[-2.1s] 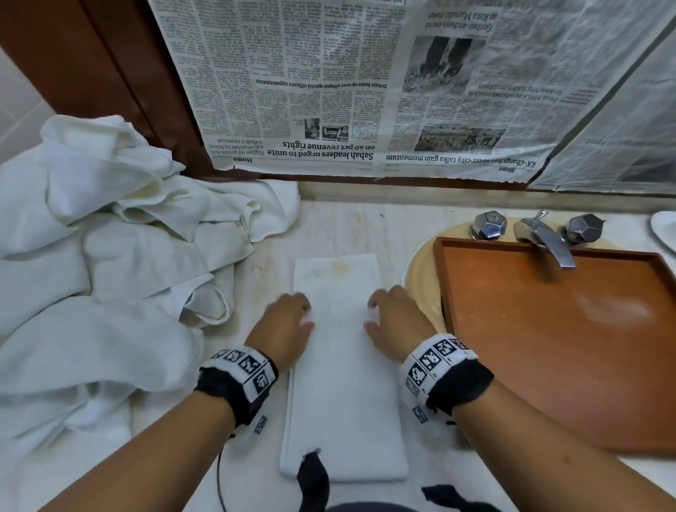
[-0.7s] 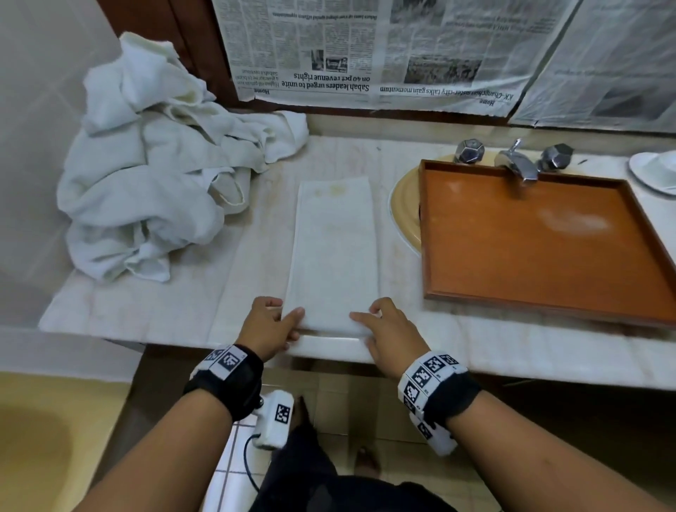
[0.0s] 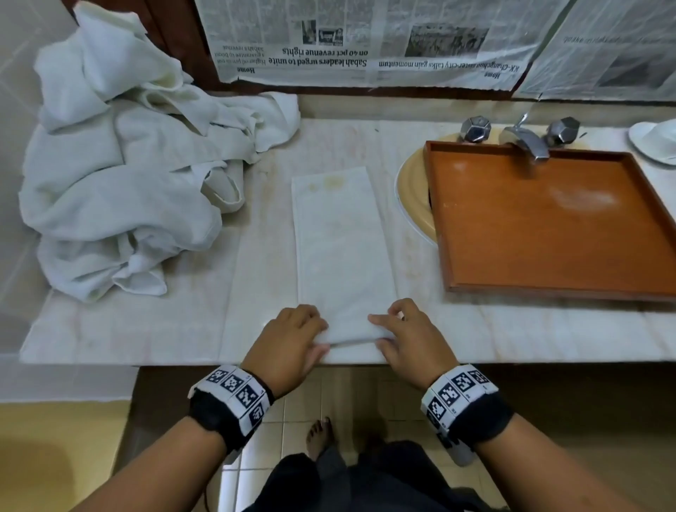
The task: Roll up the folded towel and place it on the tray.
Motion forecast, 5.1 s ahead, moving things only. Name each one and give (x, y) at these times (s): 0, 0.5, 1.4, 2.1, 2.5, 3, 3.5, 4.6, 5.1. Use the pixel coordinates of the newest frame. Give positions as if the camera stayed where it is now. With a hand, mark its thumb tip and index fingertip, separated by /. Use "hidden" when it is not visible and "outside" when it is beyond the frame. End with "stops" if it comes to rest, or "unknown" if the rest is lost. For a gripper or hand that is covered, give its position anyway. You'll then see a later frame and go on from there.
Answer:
white towel with a yellowish stain: (342, 257) (341, 260) (341, 273) (342, 273) (342, 274) (338, 277) (336, 281) (336, 287) (330, 292)
left hand: (325, 345)/(324, 325) (314, 382)/(318, 341) (306, 342)/(302, 340) (302, 320)/(297, 331) (316, 356)/(317, 334) (310, 320)/(309, 300) (313, 337)/(306, 329) (310, 351)/(301, 325) (310, 323)/(305, 314)
right hand: (378, 339)/(370, 316) (370, 351)/(367, 318) (382, 333)/(378, 332) (374, 358)/(372, 336) (372, 328)/(367, 316) (367, 351)/(369, 328) (368, 326)/(365, 321) (360, 332)/(359, 317) (362, 338)/(361, 316)

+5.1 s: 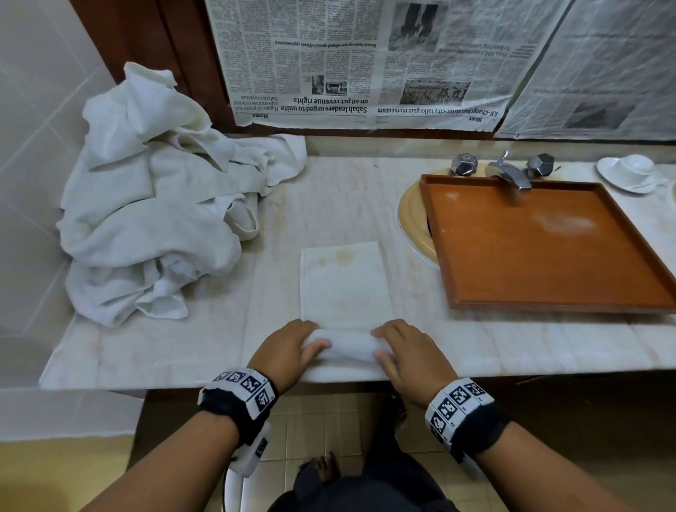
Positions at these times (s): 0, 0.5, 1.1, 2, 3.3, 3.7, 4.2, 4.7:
white towel with a yellowish stain: (344, 310) (342, 316) (341, 317) (346, 322) (348, 327) (347, 324) (344, 323) (335, 311)
left hand: (329, 338)/(320, 333) (319, 322)/(313, 330) (322, 327)/(314, 327) (330, 323)/(317, 324) (338, 298)/(327, 319) (347, 350)/(327, 315) (342, 370)/(327, 310) (332, 317)/(293, 296)
right hand: (376, 354)/(373, 333) (371, 360)/(370, 331) (377, 345)/(367, 325) (372, 356)/(363, 325) (382, 360)/(367, 319) (371, 328)/(364, 305) (360, 336)/(356, 299) (378, 335)/(364, 301)

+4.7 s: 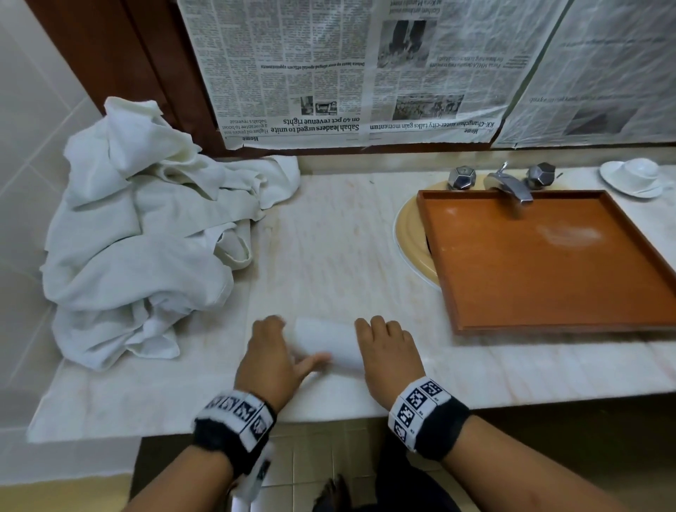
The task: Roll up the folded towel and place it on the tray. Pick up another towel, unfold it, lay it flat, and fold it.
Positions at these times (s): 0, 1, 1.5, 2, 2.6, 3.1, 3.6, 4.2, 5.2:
white towel with a yellowish stain: (333, 344) (493, 236) (465, 194) (446, 210) (452, 206) (450, 205) (454, 205) (465, 193) (453, 201)
white towel with a small label: (125, 146) (125, 146) (125, 146) (125, 146) (125, 146) (125, 146) (125, 146) (125, 146) (144, 160)
left hand: (329, 353)/(288, 330) (539, 199)/(519, 194) (466, 217)/(432, 198) (433, 222)/(427, 234) (451, 213)/(440, 182) (448, 204)/(436, 180) (451, 213)/(454, 184) (449, 216)/(442, 197) (112, 212)/(103, 197)
right hand: (379, 368)/(363, 330) (530, 272)/(500, 237) (507, 206)/(494, 183) (487, 208)/(474, 184) (484, 190)/(463, 174) (484, 203)/(477, 181) (486, 202)/(475, 177) (482, 209)/(467, 187) (175, 147)/(180, 150)

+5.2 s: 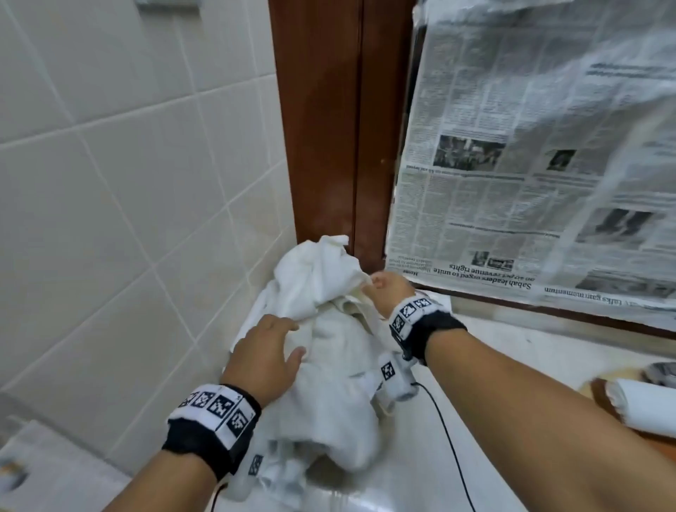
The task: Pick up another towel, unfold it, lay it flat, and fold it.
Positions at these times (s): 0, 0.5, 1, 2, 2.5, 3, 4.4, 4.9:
white towel with a small label: (317, 277) (358, 157) (594, 210) outside (495, 494) outside (651, 449) outside
left hand: (304, 346)/(298, 326) (357, 182)/(276, 77) (521, 161)/(468, 185) (466, 283)/(528, 274) (423, 314)/(417, 320) outside (653, 150)/(675, 151) outside
right hand: (360, 285)/(362, 287) outside/(359, 7) unknown

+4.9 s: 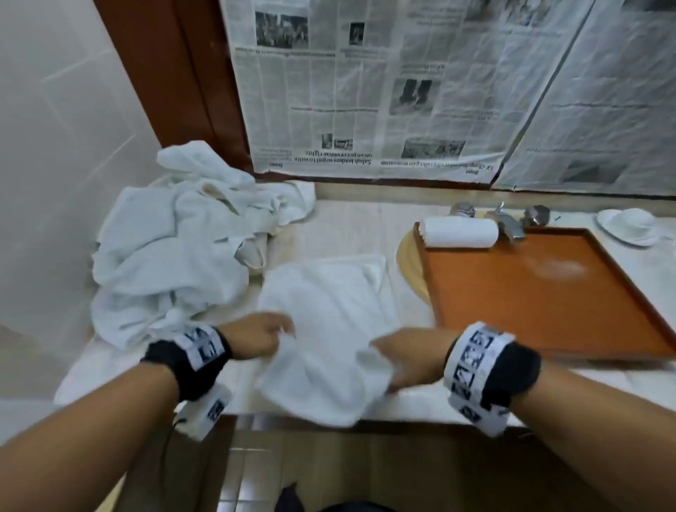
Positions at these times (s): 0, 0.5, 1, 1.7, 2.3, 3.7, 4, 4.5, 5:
white towel with a small label: (327, 333) (340, 351) (330, 335) (333, 307) (336, 330) (326, 304) (328, 299) stops
left hand: (281, 341)/(295, 346) (300, 334)/(274, 338) (289, 242)/(280, 255) (316, 312)/(308, 280) (321, 372)/(308, 335) (316, 271)/(312, 245) (321, 250)/(314, 228) (304, 242)/(288, 223) (296, 232)/(289, 235)
right hand: (378, 399)/(371, 360) (380, 348)/(395, 315) (381, 252)/(392, 255) (356, 313)/(362, 283) (373, 367)/(373, 327) (337, 266)/(341, 247) (341, 249)/(349, 230) (339, 258)/(351, 238) (347, 266)/(352, 241)

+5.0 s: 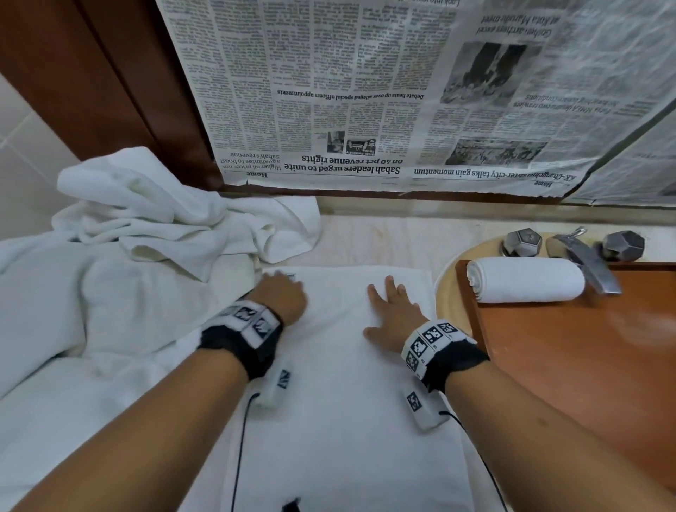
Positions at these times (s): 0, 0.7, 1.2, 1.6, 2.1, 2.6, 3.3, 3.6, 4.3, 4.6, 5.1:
white towel with a small label: (346, 380) (347, 376) (339, 381) (338, 387) (336, 408) (341, 419) (343, 403) (335, 406) (338, 408) (340, 414) (343, 428)
left hand: (292, 281)/(282, 279) (284, 272)/(277, 281) (296, 289)/(275, 258) (305, 359)/(299, 322) (305, 350)/(303, 314) (305, 364)/(303, 332) (300, 393)/(297, 353) (318, 402)/(317, 364) (288, 375)/(285, 341) outside/(340, 446) outside/(345, 493)
right hand: (366, 329)/(371, 285) (365, 327)/(370, 283) (370, 313)/(391, 276) (375, 362)/(386, 321) (362, 358)/(372, 316) (385, 364)/(386, 323) (372, 369)/(385, 325) (342, 404)/(348, 351) (401, 384)/(407, 343) (367, 490)/(360, 421) outside/(364, 470)

